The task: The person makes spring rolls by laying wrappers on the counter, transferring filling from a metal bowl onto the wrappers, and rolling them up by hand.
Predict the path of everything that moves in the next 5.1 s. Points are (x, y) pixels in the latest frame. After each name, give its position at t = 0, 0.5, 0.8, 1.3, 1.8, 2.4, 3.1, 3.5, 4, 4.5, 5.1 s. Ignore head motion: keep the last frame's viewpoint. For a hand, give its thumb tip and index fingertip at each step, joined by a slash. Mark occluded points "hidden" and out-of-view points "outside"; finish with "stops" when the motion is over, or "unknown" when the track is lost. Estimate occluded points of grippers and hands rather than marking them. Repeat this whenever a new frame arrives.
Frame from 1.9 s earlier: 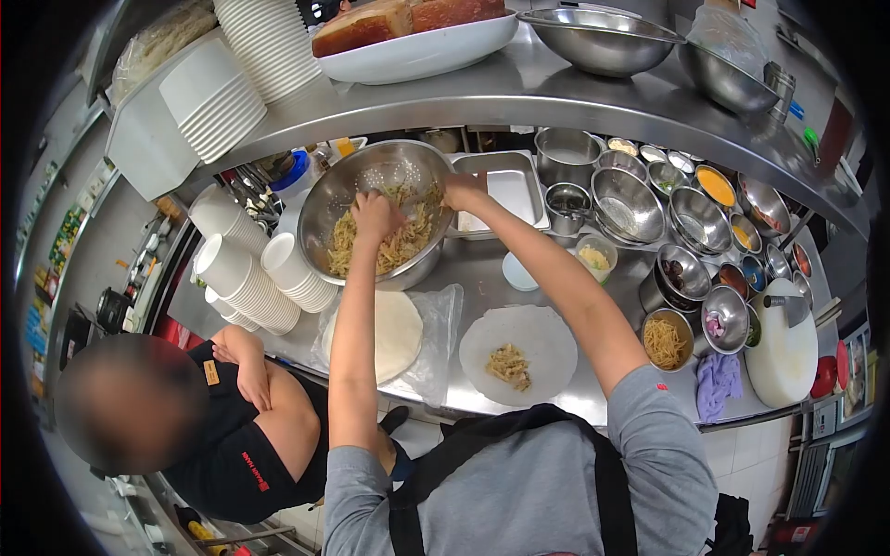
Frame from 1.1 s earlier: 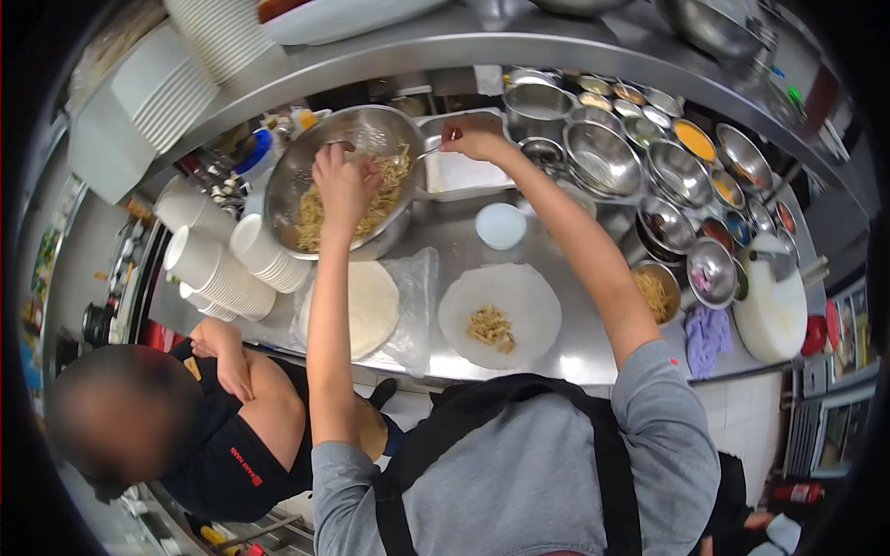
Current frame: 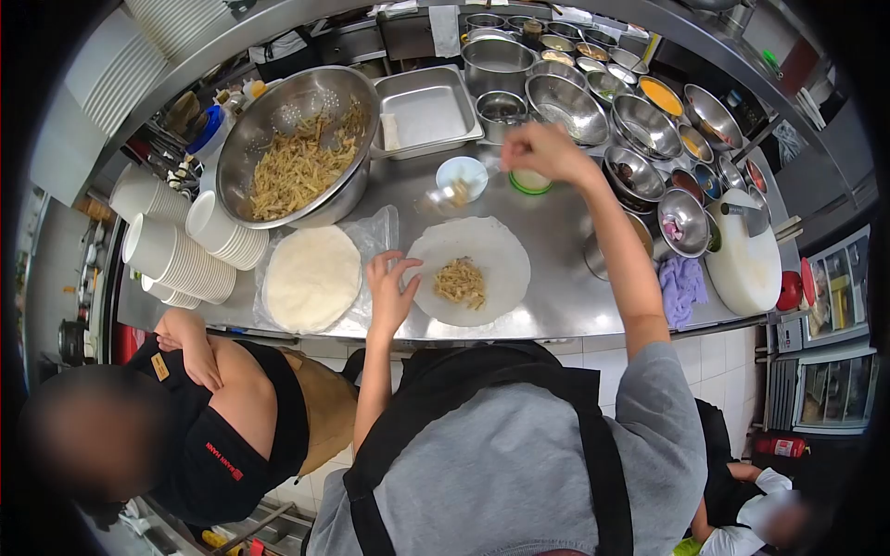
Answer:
metal spoon: (470, 183) (337, 152) (359, 143) stops
portion of shredded vegetable filling: (460, 282) (460, 282) (460, 282) (460, 281) (463, 286) (459, 285) (465, 283) (480, 281) (471, 282) (465, 285) (453, 285)
left hand: (417, 280)/(418, 265) (401, 288)/(399, 275) (419, 293)/(419, 283) (438, 294)/(432, 284) (443, 296)/(444, 275) (451, 294)/(448, 271) (448, 294)/(438, 261) (470, 296)/(469, 269) (449, 287)/(442, 253) (449, 305)/(445, 276) (438, 300)/(434, 280)
right hand: (508, 165)/(512, 164) (354, 143)/(355, 136) (383, 146)/(380, 142) (471, 281)/(471, 277) (474, 273)/(469, 263) (469, 300)/(463, 272) (488, 305)/(479, 265) (491, 299)/(487, 263) (500, 296)/(497, 260) (491, 300)/(490, 272) (468, 298)/(464, 273)

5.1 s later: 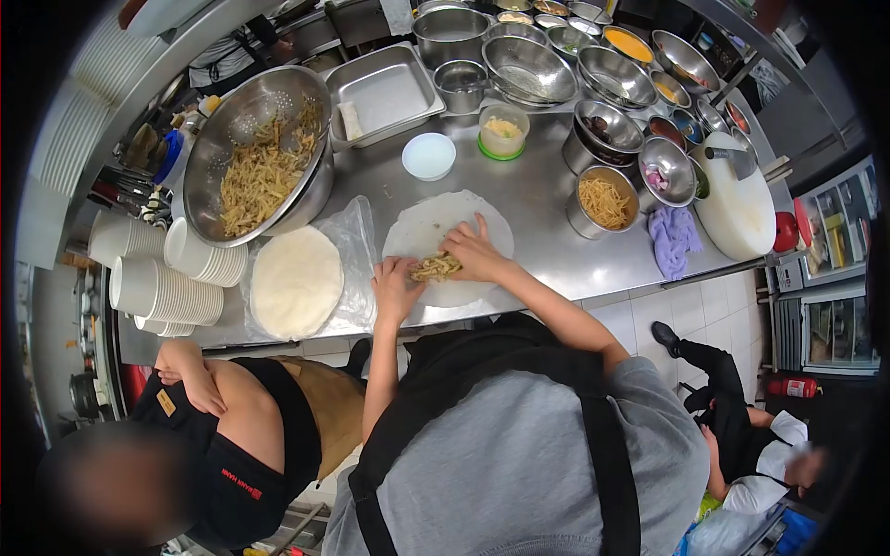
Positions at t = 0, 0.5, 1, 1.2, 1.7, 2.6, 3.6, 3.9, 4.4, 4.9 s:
portion of shredded vegetable filling: (435, 267) (435, 266) (432, 271) (443, 264) (449, 262) (446, 265) (450, 264) (448, 262) (444, 263) (455, 257)
left hand: (422, 285)/(415, 265) (415, 280)/(411, 269) (411, 277)/(410, 266) (406, 277)/(405, 269) (428, 285)/(426, 272) (425, 273)/(426, 262) (426, 284)/(423, 275) (431, 280)/(428, 272) (452, 302)/(451, 293) (447, 290)/(441, 277)
right hand: (453, 277)/(444, 253) (449, 279)/(439, 253) (444, 282)/(430, 256) (459, 277)/(450, 244) (470, 280)/(461, 244) (465, 263)/(465, 255) (472, 249)/(474, 246) (469, 258)/(470, 255) (467, 261)/(470, 254) (479, 271)/(474, 265)

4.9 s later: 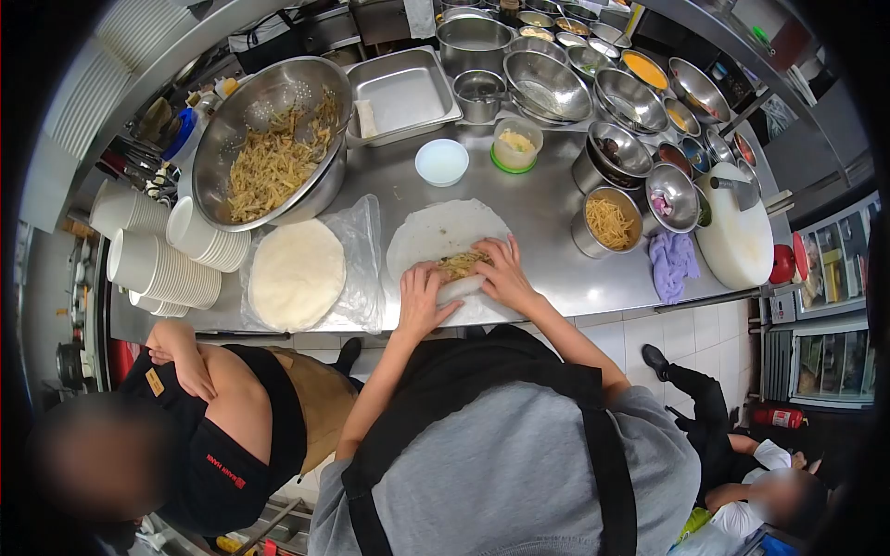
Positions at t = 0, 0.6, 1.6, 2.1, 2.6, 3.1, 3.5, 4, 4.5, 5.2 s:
left hand: (450, 295)/(444, 282) (434, 279)/(433, 270) (429, 246)/(424, 241) (442, 263)/(442, 241) (445, 270)/(445, 250) (437, 223)/(448, 225) (434, 243)/(440, 233) (446, 274)/(442, 253) (439, 272)/(438, 254) (443, 250)/(454, 235)
right hand: (482, 280)/(477, 273) (479, 264)/(479, 259) (460, 262)/(448, 246) (456, 262)/(451, 243) (457, 266)/(454, 247) (450, 267)/(442, 249) (451, 270)/(443, 251) (463, 271)/(457, 248) (473, 262)/(471, 246) (465, 244)/(469, 236)

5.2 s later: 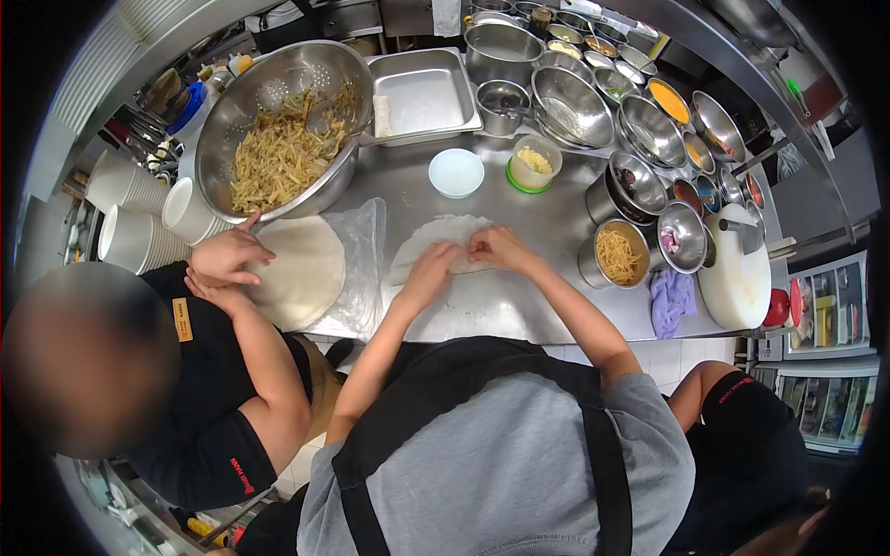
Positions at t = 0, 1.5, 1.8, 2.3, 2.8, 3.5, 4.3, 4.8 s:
left hand: (449, 266)/(462, 253) (453, 278)/(457, 256) (415, 287)/(420, 267) (409, 280)/(409, 260) (427, 282)/(420, 258) (429, 273)/(430, 255) (427, 247)/(430, 235) (436, 267)/(446, 247)
right hand: (471, 261)/(476, 253) (483, 276)/(480, 260) (486, 272)/(481, 260) (487, 272)/(481, 259) (487, 274)/(481, 261) (483, 265)/(477, 256) (479, 238)/(478, 230) (478, 266)/(469, 248)

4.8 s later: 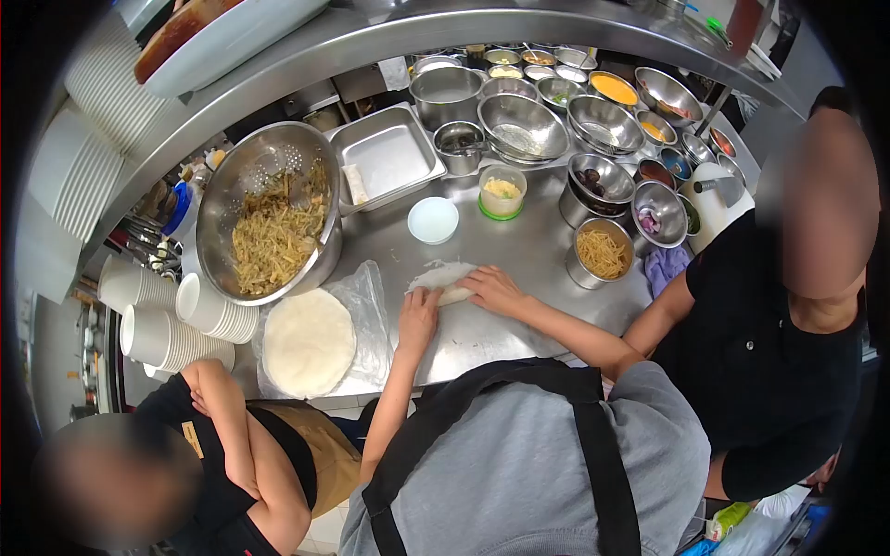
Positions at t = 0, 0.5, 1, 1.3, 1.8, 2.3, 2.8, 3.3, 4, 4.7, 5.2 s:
right hand: (473, 300)/(460, 285) (449, 253)/(447, 245) (433, 261)/(425, 258) (460, 285)/(435, 294) (442, 250)/(429, 242) (452, 299)/(442, 291) (445, 295)/(428, 286) (448, 248)/(439, 240) (463, 293)/(443, 280) (478, 296)/(469, 277) (472, 309)/(467, 292)

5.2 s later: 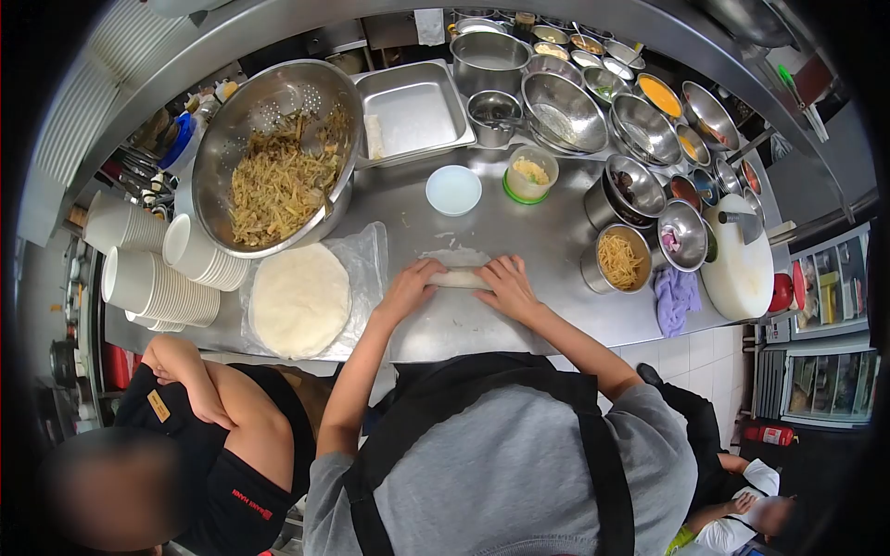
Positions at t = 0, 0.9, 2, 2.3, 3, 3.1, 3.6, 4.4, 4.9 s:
thin white spring roll wrapper: (456, 275) (450, 262) (458, 252) (462, 249) (426, 204) (408, 150) (389, 142) (387, 134) (387, 134)
left hand: (434, 289)/(443, 271) (435, 261)/(435, 256) (442, 263)/(457, 242) (442, 261)/(457, 243) (356, 219)/(392, 210) (353, 246)/(385, 234) (362, 304)/(377, 291) (337, 297)/(323, 293) (321, 293)/(321, 295)
right hand: (480, 293)/(479, 275) (485, 259)/(477, 250) (480, 265)/(467, 242) (477, 254)/(468, 240) (438, 206)/(429, 205) (414, 151)/(404, 152) (387, 135)/(392, 134) (407, 159)/(403, 147) (537, 226)/(525, 219)

